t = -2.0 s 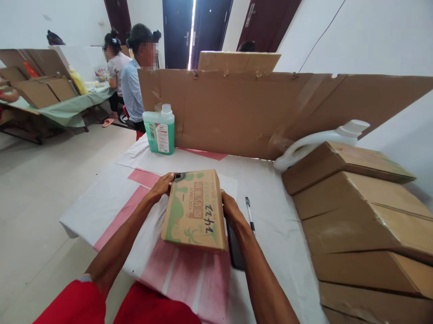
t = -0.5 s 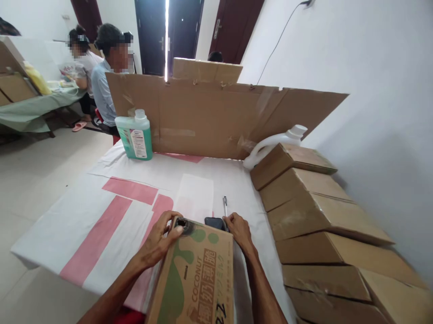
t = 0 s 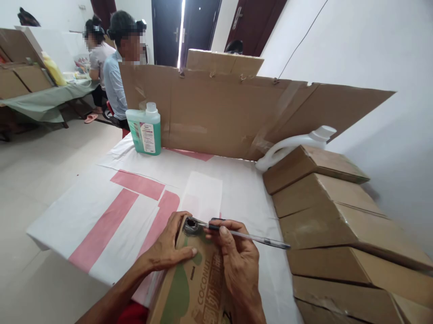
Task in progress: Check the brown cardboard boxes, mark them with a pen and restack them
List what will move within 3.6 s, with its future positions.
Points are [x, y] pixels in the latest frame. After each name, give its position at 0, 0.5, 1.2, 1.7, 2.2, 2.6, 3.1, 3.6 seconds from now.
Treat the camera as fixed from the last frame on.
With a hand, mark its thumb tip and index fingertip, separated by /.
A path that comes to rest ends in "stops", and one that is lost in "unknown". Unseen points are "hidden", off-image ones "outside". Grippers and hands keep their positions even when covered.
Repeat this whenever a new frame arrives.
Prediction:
coconut-print cardboard box: [193, 277] [195, 282] [199, 277] [198, 269] [205, 267] [218, 264] [236, 259] [237, 262]
pen with black grip: [244, 236] [250, 229] [239, 218] stops
black smartphone: [216, 223] [216, 223] [216, 223] [231, 236] [298, 286] [215, 272] [217, 273] [219, 275]
left hand: [196, 251]/[192, 218] [194, 251]/[190, 218] [191, 240]/[183, 213] [186, 237]/[179, 213] [200, 249]/[194, 218] unknown
right hand: [224, 226]/[221, 226] [233, 220]/[229, 228] [241, 226]/[240, 230] [217, 243]/[223, 246] [286, 271]/[240, 260] [218, 250]/[180, 264] [226, 253]/[188, 252] [228, 257]/[191, 254]

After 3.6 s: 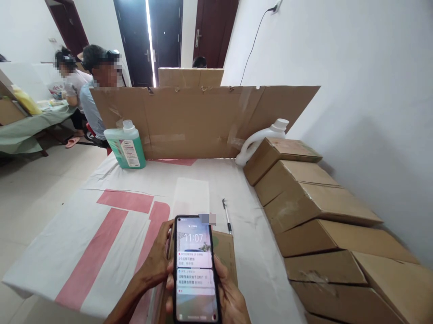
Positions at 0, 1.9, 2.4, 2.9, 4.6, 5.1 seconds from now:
coconut-print cardboard box: [222, 257] [182, 229] [122, 185] [113, 165] stops
narrow cardboard box with white label: outside outside outside outside outside [290, 296]
black smartphone: [196, 269] [253, 265] stops
left hand: [186, 251]/[182, 222] [130, 242]/[149, 231] [100, 200]/[108, 193] [94, 171]/[102, 171] outside/[273, 264] outside/[234, 275]
right hand: [209, 252]/[176, 259] [217, 262]/[211, 236] unknown

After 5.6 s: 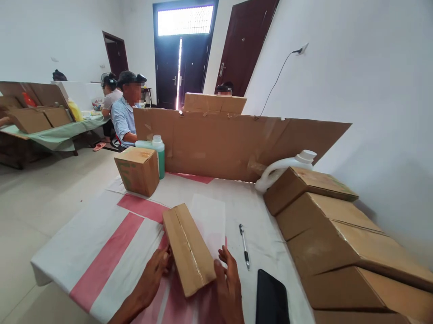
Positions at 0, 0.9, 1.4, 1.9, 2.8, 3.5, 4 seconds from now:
narrow cardboard box with white label: [189, 248] [205, 241] [198, 227] [199, 250] [205, 288] [197, 307] [197, 309]
pen with black grip: [244, 246] [244, 246] [244, 246] [244, 246] [244, 246] [254, 233] [243, 242]
left hand: [166, 253]/[171, 245] [170, 232]/[169, 218] [171, 213]/[172, 210] [173, 253]/[169, 291] [204, 252]/[201, 229] [209, 269]/[203, 236] [209, 268]/[203, 235]
right hand: [214, 263]/[220, 249] [245, 256]/[239, 249] [237, 245]/[232, 235] unknown

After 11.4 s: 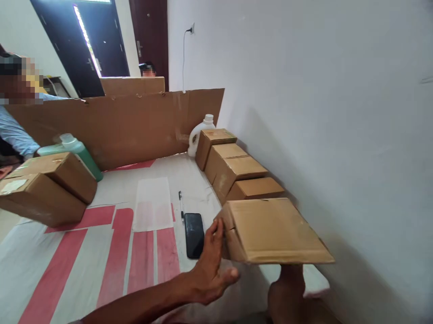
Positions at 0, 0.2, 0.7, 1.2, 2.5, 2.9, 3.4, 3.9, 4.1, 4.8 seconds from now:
small cardboard box with torn corner: [271, 231] [162, 210] [133, 215] [142, 196] [134, 224] [129, 235] [131, 229] [134, 227] [135, 228] [132, 233]
pen with black grip: [181, 206] [181, 206] [181, 206] [181, 206] [181, 206] [181, 206] [176, 200] [189, 186] [179, 192] [166, 201]
left hand: [236, 277]/[218, 225] [137, 246]/[136, 222] [105, 237]/[115, 223] [133, 241]/[125, 215] [129, 203]/[126, 195] [130, 215]/[123, 210] [130, 208]/[127, 200] [129, 204]/[133, 200] [130, 205]/[134, 201] [129, 208]/[134, 204]
right hand: [275, 257]/[270, 241] [182, 233]/[182, 219] [152, 226]/[151, 219] unknown

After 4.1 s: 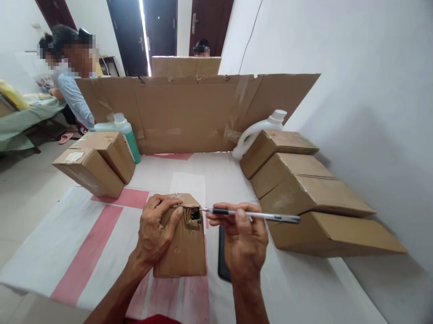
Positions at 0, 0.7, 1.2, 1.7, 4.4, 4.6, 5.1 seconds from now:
small cardboard box with torn corner: [181, 237] [177, 241] [178, 242] [179, 237] [165, 239] [171, 230] [171, 204]
pen with black grip: [252, 215] [231, 223] [228, 199] [212, 210] hidden [214, 218] [214, 218]
black smartphone: [224, 254] [224, 254] [224, 254] [224, 254] [210, 249] [234, 233] [237, 240]
left hand: [178, 207]/[182, 202] [177, 210]/[181, 206] [177, 211]/[181, 206] [179, 203]/[182, 201] [169, 204]/[174, 201] [170, 196]/[173, 194] [169, 175]/[172, 173]
right hand: [239, 209]/[238, 210] [211, 218]/[206, 219] [222, 197]/[223, 205] [212, 216]/[216, 216] [242, 234]/[190, 235] [252, 226]/[221, 221] [241, 233]/[242, 236]

